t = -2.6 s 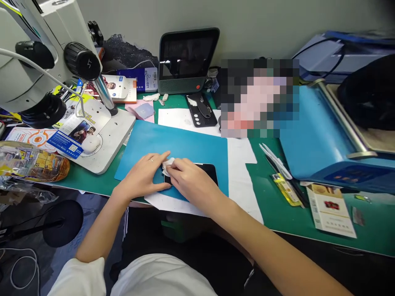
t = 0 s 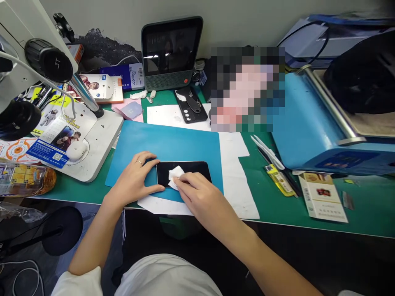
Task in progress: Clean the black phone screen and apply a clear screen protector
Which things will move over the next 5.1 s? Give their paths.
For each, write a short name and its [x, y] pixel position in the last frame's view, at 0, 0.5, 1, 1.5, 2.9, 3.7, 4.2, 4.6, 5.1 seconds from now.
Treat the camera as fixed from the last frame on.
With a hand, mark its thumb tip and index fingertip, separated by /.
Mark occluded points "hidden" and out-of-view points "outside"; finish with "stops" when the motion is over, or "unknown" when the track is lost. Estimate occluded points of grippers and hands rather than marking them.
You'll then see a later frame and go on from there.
white cleaning wipe: [175, 176] [191, 176] [191, 177] [196, 175] [169, 175] [178, 165] [183, 169] [177, 166] [180, 171]
left hand: [164, 187]/[163, 162] [164, 186]/[163, 161] [163, 185]/[163, 161] [163, 184]/[162, 161] [167, 195]/[165, 162] [166, 187]/[165, 162] stops
right hand: [182, 182]/[170, 180] [195, 188]/[184, 183] [196, 187]/[186, 185] [202, 186]/[193, 185] [178, 185]/[170, 183] [185, 173]/[178, 174] [186, 176]/[176, 176] stops

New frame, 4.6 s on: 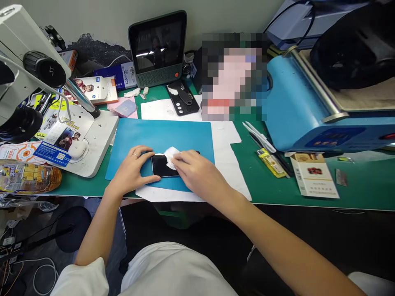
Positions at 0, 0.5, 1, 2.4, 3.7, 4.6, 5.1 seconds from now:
white cleaning wipe: [171, 157] [174, 161] [174, 164] [195, 150] [161, 158] [160, 167] [165, 167]
left hand: [160, 177]/[159, 155] [160, 176]/[158, 155] [161, 176]/[158, 154] [161, 173]/[158, 152] [162, 180]/[160, 155] [163, 184]/[159, 153] [164, 184]/[159, 153]
right hand: [177, 163]/[170, 165] [179, 166]/[171, 166] [179, 169]/[170, 167] [203, 163]/[186, 156] [167, 167]/[156, 167] [170, 178]/[161, 176] [178, 176]/[169, 173]

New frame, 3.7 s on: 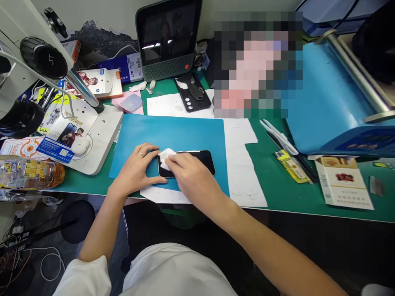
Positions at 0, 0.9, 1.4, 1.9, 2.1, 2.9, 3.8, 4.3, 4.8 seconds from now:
white cleaning wipe: [167, 158] [164, 168] [170, 167] [162, 168] [175, 169] [160, 172] [170, 152] [216, 142] [219, 147]
left hand: [167, 180]/[165, 154] [168, 185]/[164, 152] [169, 184]/[165, 152] [169, 190]/[165, 152] [170, 190]/[165, 152] [168, 184]/[164, 153] [166, 178]/[165, 154] stops
right hand: [172, 167]/[161, 167] [176, 179]/[166, 176] [184, 177]/[175, 173] [175, 178]/[166, 173] [187, 177]/[174, 175] [176, 178]/[167, 179] [180, 159]/[171, 160] [225, 148]/[213, 135] unknown

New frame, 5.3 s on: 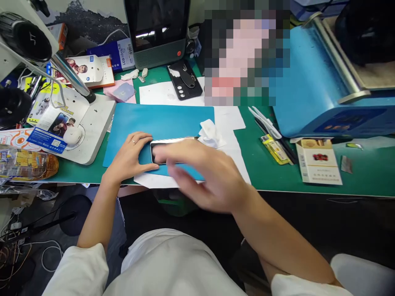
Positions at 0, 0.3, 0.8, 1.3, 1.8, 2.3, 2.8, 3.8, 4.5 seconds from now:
right hand: [172, 172]/[148, 164] [160, 143]/[151, 145] [159, 143]/[150, 147] [155, 141]/[149, 148] [155, 139]/[148, 147] [153, 138]/[147, 146] [154, 135]/[146, 142] [197, 154]/[192, 130] [192, 159]/[190, 136]

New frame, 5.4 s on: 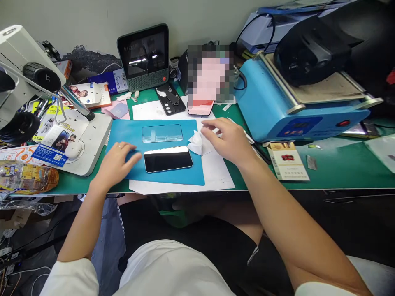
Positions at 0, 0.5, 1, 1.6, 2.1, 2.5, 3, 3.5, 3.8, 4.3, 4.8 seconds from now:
white cleaning wipe: [196, 143] [195, 145] [177, 156] [162, 161] [163, 161] [156, 161] [165, 155] [157, 164] [148, 155] [148, 155] [179, 157]
left hand: [141, 153]/[138, 150] [152, 170]/[148, 150] [152, 169]/[149, 150] [153, 169]/[149, 149] [150, 170]/[148, 148] [150, 169]/[149, 147] [149, 167]/[147, 148] [139, 160]/[142, 144] [135, 159]/[138, 144] [135, 157]/[138, 144] [140, 160]/[143, 148]
right hand: [200, 130]/[196, 124] [196, 147]/[190, 150] [170, 185]/[170, 156] [153, 190]/[160, 156] [149, 191]/[163, 157] [142, 194]/[158, 159] [147, 179]/[166, 150] [151, 200]/[158, 162] [133, 186]/[147, 151] [134, 183]/[146, 150] [169, 181]/[180, 152]

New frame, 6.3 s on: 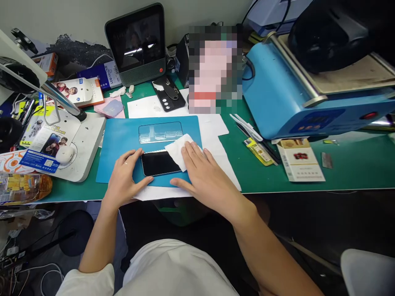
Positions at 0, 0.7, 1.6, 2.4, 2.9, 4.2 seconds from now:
white cleaning wipe: [180, 151] [147, 158] [173, 169] [171, 152] [146, 162] [164, 168]
left hand: [151, 176]/[143, 149] [140, 189]/[134, 145] [155, 183]/[147, 151] [156, 184]/[145, 149] [140, 182]/[141, 149] [142, 183]/[145, 153]
right hand: [170, 180]/[181, 148] [138, 192]/[150, 154] [167, 204]/[173, 166] [156, 181]/[170, 147] [131, 200]/[140, 160] [158, 203]/[162, 165]

